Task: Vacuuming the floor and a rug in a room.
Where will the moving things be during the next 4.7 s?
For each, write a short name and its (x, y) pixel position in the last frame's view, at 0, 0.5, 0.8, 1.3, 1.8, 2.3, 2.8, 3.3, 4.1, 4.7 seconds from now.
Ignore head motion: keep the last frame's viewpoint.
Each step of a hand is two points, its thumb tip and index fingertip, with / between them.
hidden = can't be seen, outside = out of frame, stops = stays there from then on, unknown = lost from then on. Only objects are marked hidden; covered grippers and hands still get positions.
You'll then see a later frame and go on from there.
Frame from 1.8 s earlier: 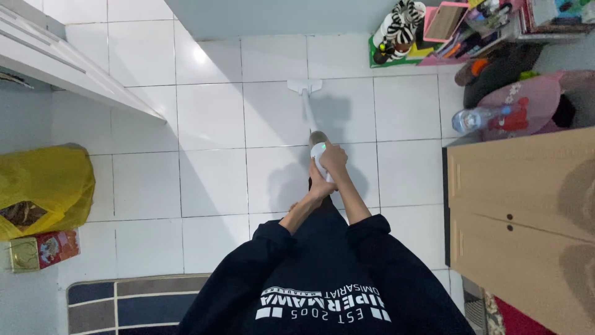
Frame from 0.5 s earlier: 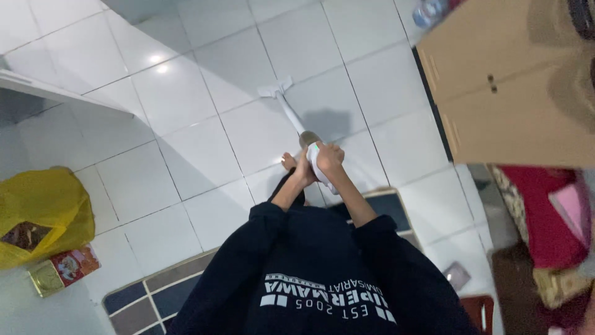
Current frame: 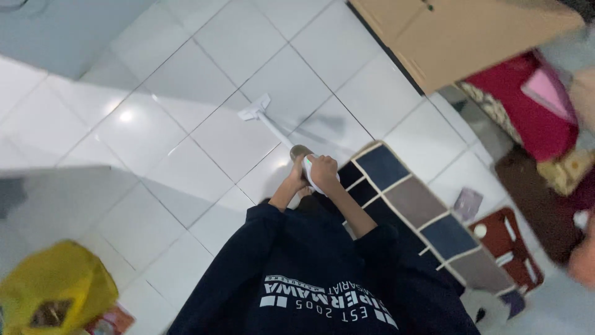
white stick vacuum cleaner: (297, 152) (332, 180) (355, 202) (380, 226) (398, 256) (397, 307) (401, 317) outside (397, 325) (378, 320)
left hand: (303, 151)/(318, 159) (336, 180)/(347, 192) (359, 202)/(359, 215) (387, 231)/(372, 233) (396, 263)/(374, 250) (385, 308)/(372, 287) (393, 317)/(382, 307) outside/(393, 331) (392, 329)/(378, 321) (374, 319)/(361, 315)
right hand: (315, 164)/(309, 156) (341, 209)/(341, 189) (360, 228)/(362, 215) (380, 254)/(386, 239) (388, 285)/(402, 274) (377, 308)/(392, 319) (388, 314)/(393, 321) outside (388, 330)/(387, 331) (370, 322)/(370, 322)

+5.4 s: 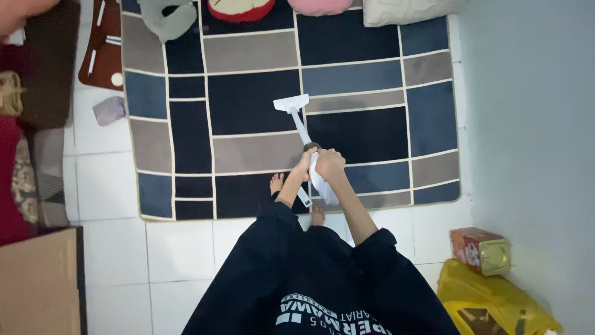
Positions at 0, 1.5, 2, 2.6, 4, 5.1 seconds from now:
white stick vacuum cleaner: (311, 147) (294, 231) (301, 238) (306, 247) (320, 286) outside
left hand: (317, 145)/(327, 155) (299, 225)/(303, 229) (303, 234)/(312, 231) (308, 239)/(321, 230) (319, 275)/(325, 260) outside/(345, 323)
right hand: (322, 162)/(318, 152) (323, 237)/(305, 231) (329, 243)/(311, 238) (330, 252)/(314, 249) (332, 278)/(323, 285) outside

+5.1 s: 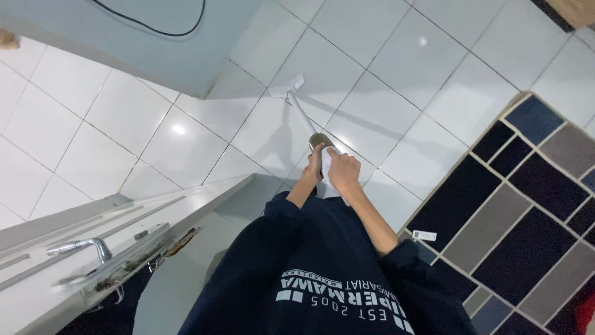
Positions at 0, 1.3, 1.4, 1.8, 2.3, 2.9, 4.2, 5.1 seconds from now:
white stick vacuum cleaner: (318, 140) (280, 120) (280, 121) (275, 127) (279, 129) (284, 136) (293, 166) (312, 171)
left hand: (321, 142)/(324, 150) (289, 139)/(310, 139) (290, 140)/(310, 139) (286, 144)/(310, 138) (288, 146)/(311, 140) (293, 154)/(313, 149) (316, 185)/(302, 181) (354, 195)/(344, 180)
right hand: (336, 164)/(329, 149) (303, 134)/(287, 121) (302, 136)/(287, 123) (299, 139)/(285, 128) (298, 142)/(288, 128) (302, 152)/(292, 136) (309, 180)/(305, 165) (321, 189)/(325, 171)

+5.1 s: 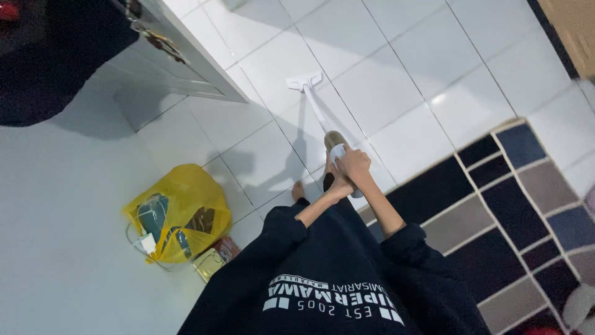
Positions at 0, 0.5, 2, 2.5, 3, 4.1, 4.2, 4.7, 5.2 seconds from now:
white stick vacuum cleaner: (334, 140) (346, 158) (332, 184) (325, 181) (313, 182) (269, 161) (262, 161) (223, 159) (189, 136)
left hand: (365, 178)/(359, 161) (368, 208)/(368, 191) (379, 235)/(348, 202) (374, 211)/(338, 195) (355, 211)/(335, 195) (312, 192)/(298, 174) (305, 188)/(295, 173) (262, 172)/(252, 160) (213, 131)/(199, 133)
right hand: (335, 160)/(344, 145) (344, 178)/(356, 166) (338, 206)/(343, 190) (334, 200)/(338, 183) (318, 203)/(324, 186) (273, 181)/(280, 164) (267, 181)/(272, 164) (234, 174)/(236, 158) (212, 146)/(206, 131)

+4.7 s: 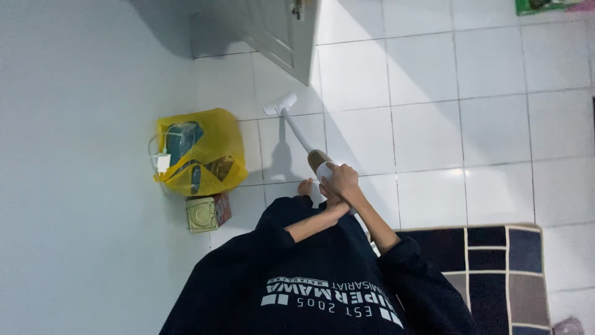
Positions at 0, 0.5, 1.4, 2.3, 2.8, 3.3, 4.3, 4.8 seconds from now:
white stick vacuum cleaner: (317, 158) (294, 120) (285, 67) (316, 77) (332, 79) (342, 82) (351, 89) (354, 93)
left hand: (361, 192)/(345, 173) (340, 132)/(312, 123) (329, 58)/(297, 67) (362, 65)/(324, 84) (383, 53)/(345, 82) (384, 51)/(351, 79) (380, 43)/(361, 78) (380, 48)/(368, 84)
right hand: (322, 178)/(327, 163) (302, 137)/(305, 120) (300, 78)/(294, 63) (329, 90)/(326, 72) (350, 85)/(340, 71) (359, 86)/(349, 72) (370, 85)/(356, 76) (373, 89)/(358, 82)

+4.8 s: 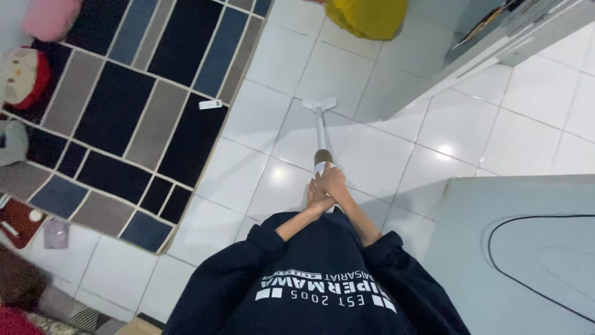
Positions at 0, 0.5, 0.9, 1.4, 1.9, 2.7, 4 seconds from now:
white stick vacuum cleaner: (323, 156) (318, 166) (313, 176) (291, 154) (262, 94) (247, 57) (242, 45)
left hand: (344, 196)/(322, 173) (342, 199)/(322, 180) (336, 204)/(327, 191) (313, 184)/(294, 165) (287, 135)/(257, 111) (273, 101)/(241, 76) (282, 88)/(242, 69)
right hand: (315, 173)/(329, 166) (313, 182)/(325, 171) (314, 190)/(320, 184) (290, 169)/(297, 155) (268, 117)/(272, 97) (251, 77)/(256, 62) (253, 64)/(251, 49)

